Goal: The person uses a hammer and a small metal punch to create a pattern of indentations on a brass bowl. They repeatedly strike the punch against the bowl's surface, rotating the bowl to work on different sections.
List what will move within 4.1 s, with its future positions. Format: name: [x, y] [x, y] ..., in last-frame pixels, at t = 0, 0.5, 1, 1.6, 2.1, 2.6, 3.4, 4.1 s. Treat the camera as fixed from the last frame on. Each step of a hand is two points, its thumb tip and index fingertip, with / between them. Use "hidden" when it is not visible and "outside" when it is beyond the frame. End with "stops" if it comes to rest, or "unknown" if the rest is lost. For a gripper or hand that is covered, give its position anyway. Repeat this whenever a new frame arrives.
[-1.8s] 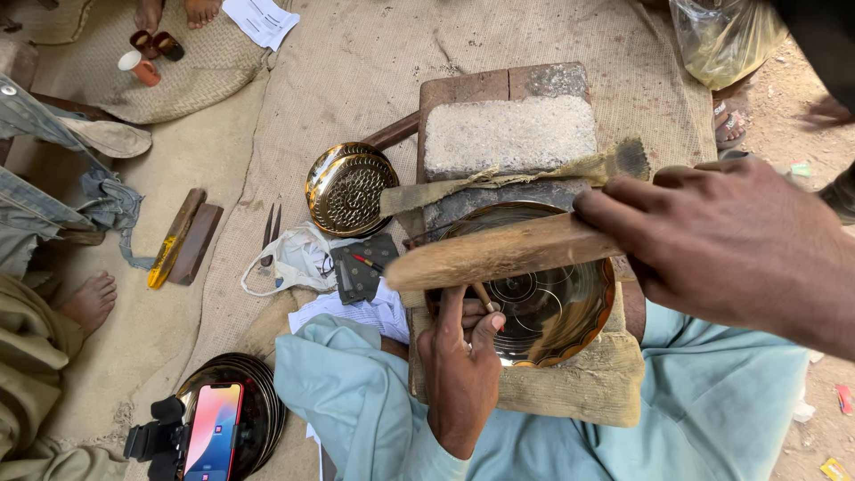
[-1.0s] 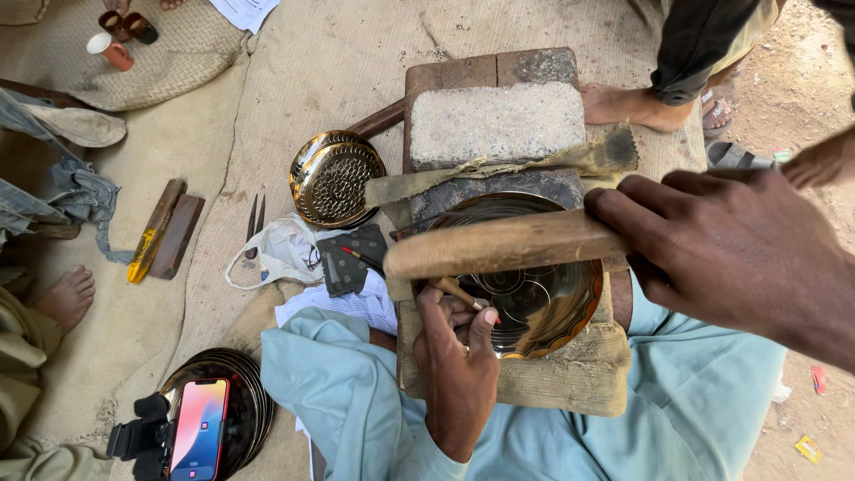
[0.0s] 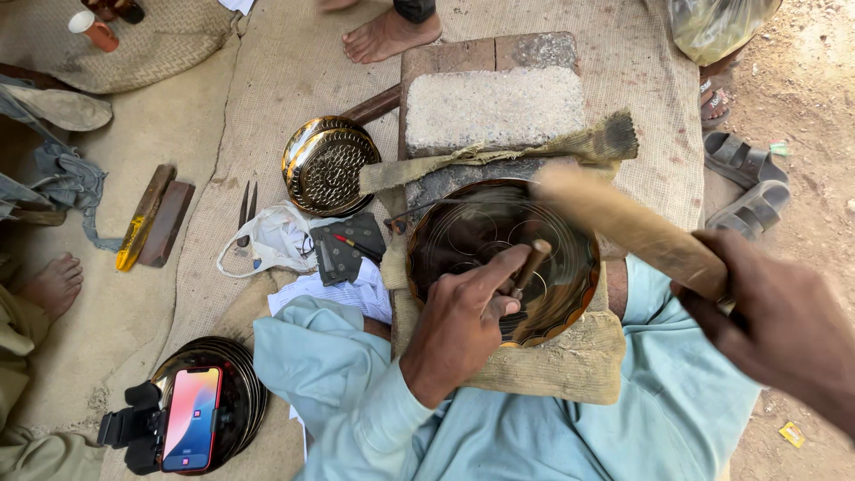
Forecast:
wooden mallet stick: [648, 243] [672, 298] [703, 255] [660, 297] [728, 288] [589, 229] [493, 214] [603, 251]
small punch with wooden handle: [528, 270] [563, 291] [545, 275] [545, 283] [559, 295] [496, 261] [454, 275] [516, 269]
left hand: [510, 303]/[527, 247] [524, 313]/[582, 270] [517, 300]/[556, 251] [516, 308]/[560, 261] [512, 306]/[573, 277] [491, 288]/[491, 240] [487, 289]/[452, 270] [504, 290]/[518, 239]
right hand: [684, 293]/[692, 242] [671, 341]/[704, 314] [676, 303]/[701, 273] [665, 346]/[685, 310] [664, 323]/[699, 302] [665, 261]/[649, 202] [586, 228]/[569, 175] [678, 293]/[676, 247]

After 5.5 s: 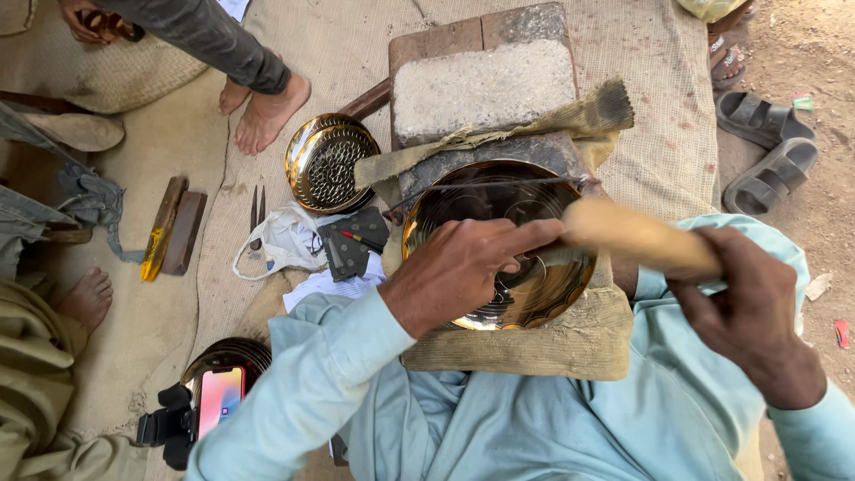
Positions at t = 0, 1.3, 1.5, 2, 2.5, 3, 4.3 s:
wooden mallet stick: [651, 244] [592, 169] [649, 159] [679, 267] [605, 227] [505, 170] [610, 155]
small punch with wooden handle: [545, 247] [519, 231] [519, 227] [559, 259] [524, 251] [455, 240] [513, 234]
left hand: [515, 265]/[563, 220] [510, 256]/[519, 201] [503, 251]/[526, 195] [511, 275]/[566, 237] [498, 262]/[540, 220] [479, 263]/[448, 223] [502, 259]/[512, 208]
right hand: [673, 270]/[691, 236] [668, 211]/[678, 154] [663, 228]/[680, 177] [660, 289]/[692, 259] [666, 262]/[677, 220] [618, 201]/[616, 163] [666, 230]/[677, 166]

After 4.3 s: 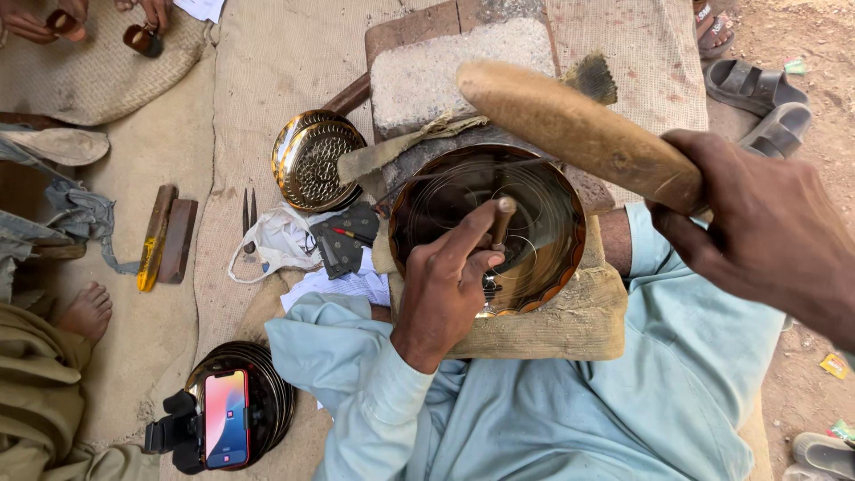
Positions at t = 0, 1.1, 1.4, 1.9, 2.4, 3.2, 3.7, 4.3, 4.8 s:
wooden mallet stick: [594, 138] [665, 229] [699, 158] [541, 179] [454, 188] [547, 181] [651, 243] [719, 357] [723, 227]
small punch with wooden handle: [500, 226] [510, 226] [516, 226] [474, 237] [438, 252] [486, 237] [537, 256] [582, 316] [504, 233]
left hand: [491, 252]/[496, 200] [494, 262]/[515, 199] [474, 259]/[519, 194] [486, 258]/[463, 204] [476, 267]/[432, 240] [497, 255]/[471, 202] [512, 273]/[554, 219] [524, 305]/[610, 315] [499, 271]/[504, 205]
right hand: [656, 211]/[665, 144] [655, 269]/[692, 240] [669, 231]/[701, 194] [632, 178]/[604, 116] [583, 200]/[561, 141] [654, 188]/[626, 140] [706, 279]/[718, 245] [687, 312]/[732, 299] [707, 275]/[749, 251]

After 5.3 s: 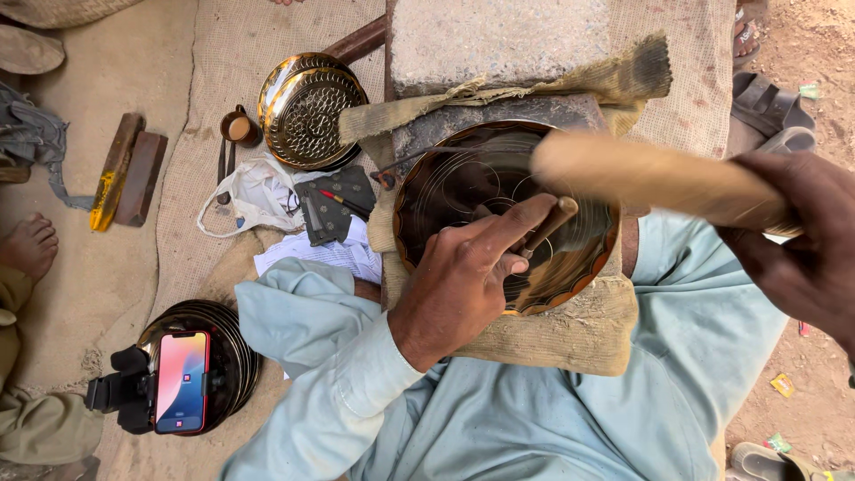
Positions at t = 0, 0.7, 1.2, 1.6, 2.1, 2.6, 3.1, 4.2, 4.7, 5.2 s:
wooden mallet stick: [668, 183] [522, 164] [521, 159] [567, 149] [648, 205] [754, 267] [675, 196] [611, 154] [628, 177] [728, 245]
small punch with wooden handle: [546, 227] [457, 238] [462, 238] [491, 225] [518, 235] [586, 261] [510, 229] [484, 245] [443, 228] [602, 250]
left hand: [499, 260]/[557, 196] [490, 260]/[446, 220] [498, 254]/[447, 214] [507, 257]/[482, 201] [515, 258]/[515, 192] [538, 283]/[603, 232] [518, 262]/[512, 193] [509, 266]/[468, 211] [491, 248]/[446, 207] [560, 265]/[645, 228]
right hand: [719, 222]/[737, 172] [656, 171]/[619, 121] [650, 161]/[624, 118] [708, 172]/[674, 122] [743, 241]/[729, 178] [710, 299]/[756, 286] [713, 249]/[737, 198] [713, 142]/[664, 79] [744, 181]/[706, 118] [717, 295]/[756, 261]

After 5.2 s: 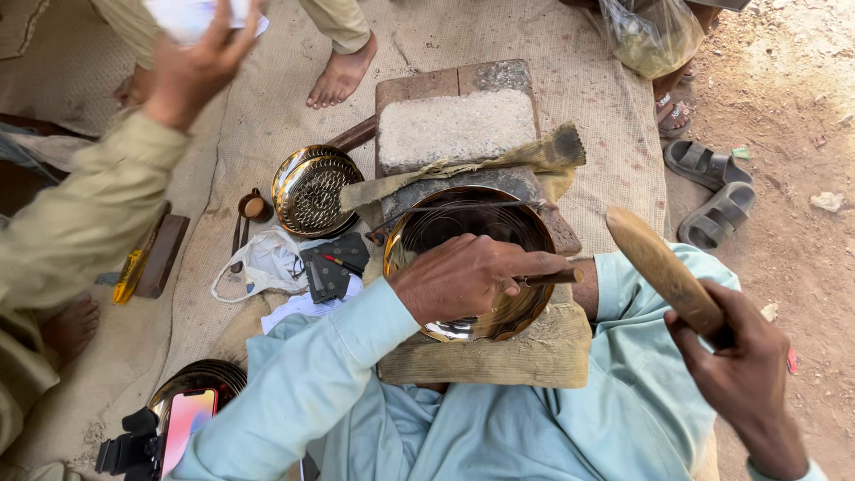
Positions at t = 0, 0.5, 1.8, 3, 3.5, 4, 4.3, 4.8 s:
wooden mallet stick: [668, 274] [633, 260] [573, 201] [631, 344] [687, 292] [580, 177] [514, 199] [493, 222]
small punch with wooden handle: [549, 277] [535, 272] [455, 257] [564, 328] [549, 291] [490, 238] [450, 258] [454, 266]
left hand: [520, 293]/[577, 255] [500, 285]/[555, 250] [478, 274]/[449, 243] [518, 302]/[585, 328] [495, 283]/[567, 277] [481, 267]/[487, 218] [474, 271]/[445, 239] [479, 266]/[466, 253]
right hand: [668, 318]/[694, 285] [679, 284]/[694, 242] [658, 213]/[624, 159] [626, 331]/[657, 318] [642, 298]/[669, 281] [653, 221]/[629, 158] [606, 205]/[531, 142] [591, 232]/[548, 162]

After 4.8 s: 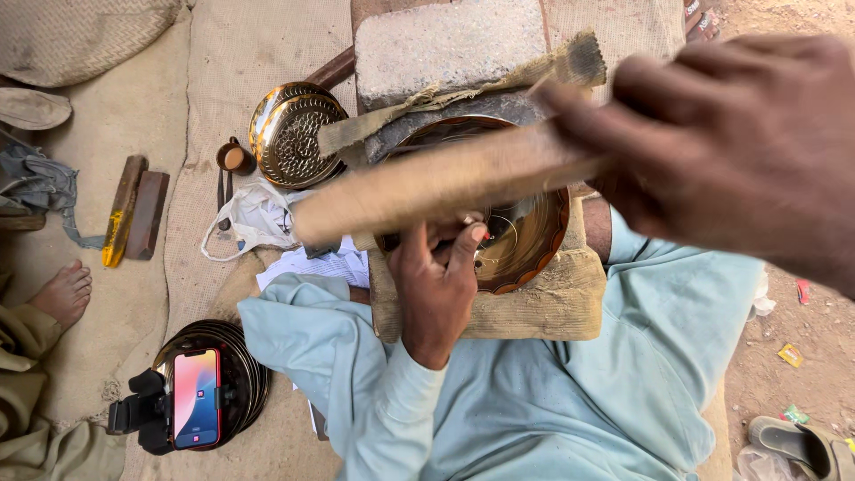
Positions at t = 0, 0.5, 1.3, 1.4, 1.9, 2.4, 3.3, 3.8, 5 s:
wooden mallet stick: [494, 170] [522, 123] [631, 185] [643, 194] [696, 342] [699, 296] [629, 140] [489, 82] [536, 151]
small punch with wooden handle: [452, 223] [476, 192] [522, 206] [538, 210] [576, 280] [589, 255] [506, 201] [467, 190] [487, 204]
left hand: [480, 221]/[464, 207] [489, 223]/[470, 169] [496, 234]/[524, 173] [507, 232]/[546, 178] [499, 253]/[605, 273] [519, 241]/[618, 246] [492, 226]/[504, 168] [486, 215]/[462, 164] [505, 216]/[476, 169]
right hand: [614, 176]/[562, 89] [642, 152]/[638, 111] [670, 222]/[681, 194] [673, 242]/[688, 221] [650, 313]/[672, 308] [643, 305]/[689, 299] [662, 207]/[676, 142] [614, 143]/[610, 92] [676, 158]/[674, 129]

